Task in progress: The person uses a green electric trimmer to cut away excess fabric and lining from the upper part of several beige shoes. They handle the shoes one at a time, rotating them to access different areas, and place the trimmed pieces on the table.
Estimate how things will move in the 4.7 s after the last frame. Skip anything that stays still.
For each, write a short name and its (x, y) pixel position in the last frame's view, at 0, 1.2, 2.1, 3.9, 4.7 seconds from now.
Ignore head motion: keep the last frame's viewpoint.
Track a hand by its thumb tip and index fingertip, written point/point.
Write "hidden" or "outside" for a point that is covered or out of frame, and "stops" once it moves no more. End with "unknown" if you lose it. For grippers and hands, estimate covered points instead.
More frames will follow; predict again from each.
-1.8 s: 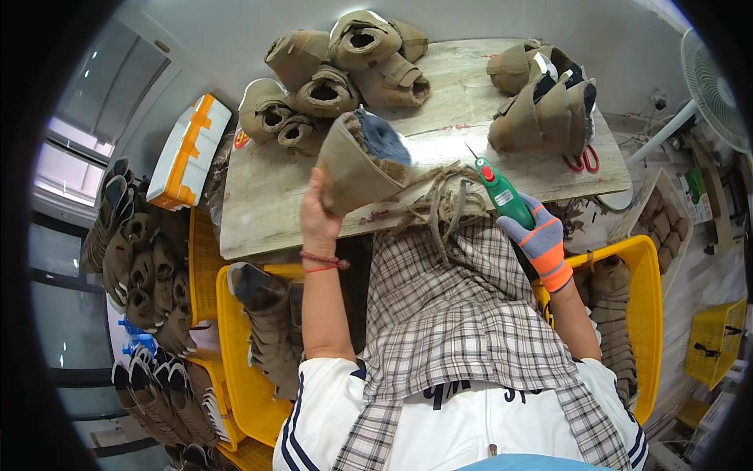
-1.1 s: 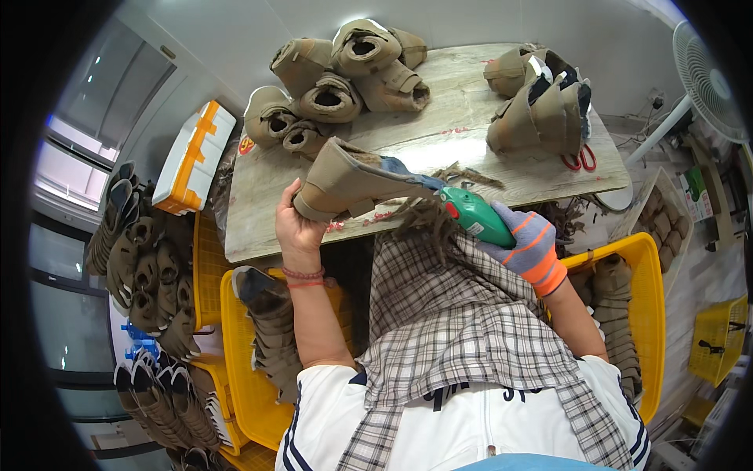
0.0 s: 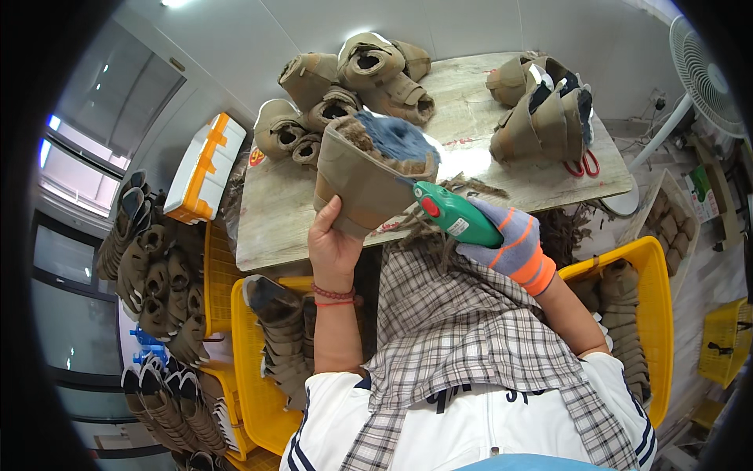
green electric trimmer: (455, 215) (469, 179) (552, 181) (486, 212) (485, 216)
beige shoe upper: (367, 174) (387, 150) (297, 208) (292, 212) (292, 212)
beige shoe upper: (518, 127) (518, 127) (518, 127) (364, 180) (390, 176)
left hand: (333, 200)/(339, 175) (415, 228)/(422, 210) (312, 235)/(304, 224) (311, 185)/(325, 175) (338, 177)/(355, 167)
right hand: (462, 249)/(473, 202) (468, 212)/(481, 182) (544, 204)/(554, 188) (494, 237)/(506, 200) (490, 241)/(504, 202)

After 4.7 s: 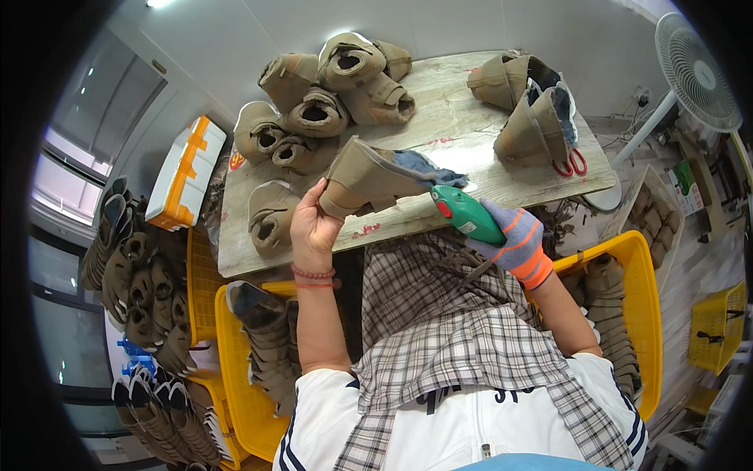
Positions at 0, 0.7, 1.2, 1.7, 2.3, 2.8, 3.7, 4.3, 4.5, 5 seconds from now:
green electric trimmer: (467, 215) (453, 206) (455, 196) (475, 182) (552, 173) (580, 182) (478, 206) (475, 211) (476, 209) (475, 203)
beige shoe upper: (371, 178) (366, 160) (363, 146) (399, 153) (423, 35) (451, 72) stops
beige shoe upper: (520, 134) (520, 134) (520, 134) (520, 134) (520, 134) (537, 125) (362, 155) (373, 158) stops
left hand: (318, 180)/(335, 169) (354, 210)/(346, 177) (387, 211)/(387, 197) (418, 229)/(428, 209) (417, 78)/(408, 62) (516, 142)/(515, 143) (299, 152)/(302, 151) (316, 149)/(317, 148) stops
right hand: (473, 241)/(487, 202) (454, 239)/(466, 193) (454, 230)/(469, 191) (471, 213)/(485, 186) (542, 189)/(548, 180) (571, 194)/(574, 190) (482, 231)/(500, 194) (480, 239)/(494, 201) (480, 238)/(493, 198) (479, 231)/(493, 189)

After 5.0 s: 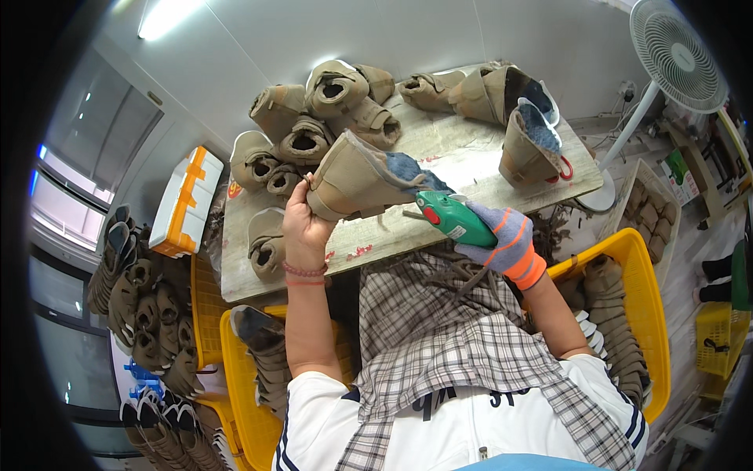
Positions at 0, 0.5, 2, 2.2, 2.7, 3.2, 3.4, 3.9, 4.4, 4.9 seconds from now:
green electric trimmer: (455, 219) (453, 202) (475, 185) (479, 180) (525, 182) (575, 191) (571, 191) (487, 203) (490, 193) (505, 177)
beige shoe upper: (361, 179) (365, 155) (406, 151) (413, 157) (392, 63) (423, 81) stops
beige shoe upper: (528, 148) (528, 148) (528, 148) (528, 148) (528, 148) (537, 145) (534, 135) (429, 139) (412, 133) (409, 167)
left hand: (303, 179)/(306, 176) (327, 189)/(333, 163) (419, 231)/(423, 218) (421, 243)/(428, 230) (393, 126)/(385, 107) (495, 160)/(503, 175) (506, 149)/(508, 148) (409, 176)/(407, 168) (427, 213)/(418, 210) (412, 238)/(403, 220)
right hand: (462, 245)/(472, 203) (455, 235)/(466, 192) (473, 213)/(483, 194) (475, 208)/(484, 189) (519, 202)/(526, 191) (564, 204)/(568, 200) (560, 206)/(567, 200) (480, 229)/(500, 203) (482, 221)/(494, 202) (498, 202)/(505, 187)

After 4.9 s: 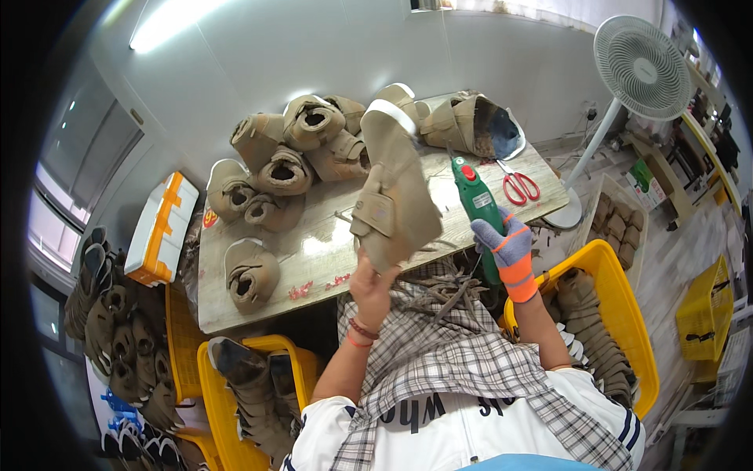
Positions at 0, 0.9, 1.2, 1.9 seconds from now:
green electric trimmer: (479, 201) (429, 257) (427, 256) (408, 244)
beige shoe upper: (394, 194) (312, 233) (318, 233) (309, 213)
left hand: (393, 264)/(384, 247) (256, 234)/(266, 225) (268, 236)/(276, 224) (297, 255)/(284, 226)
right hand: (473, 225)/(479, 212) (436, 281)/(443, 243) (434, 283)/(441, 242) (413, 274)/(418, 232)

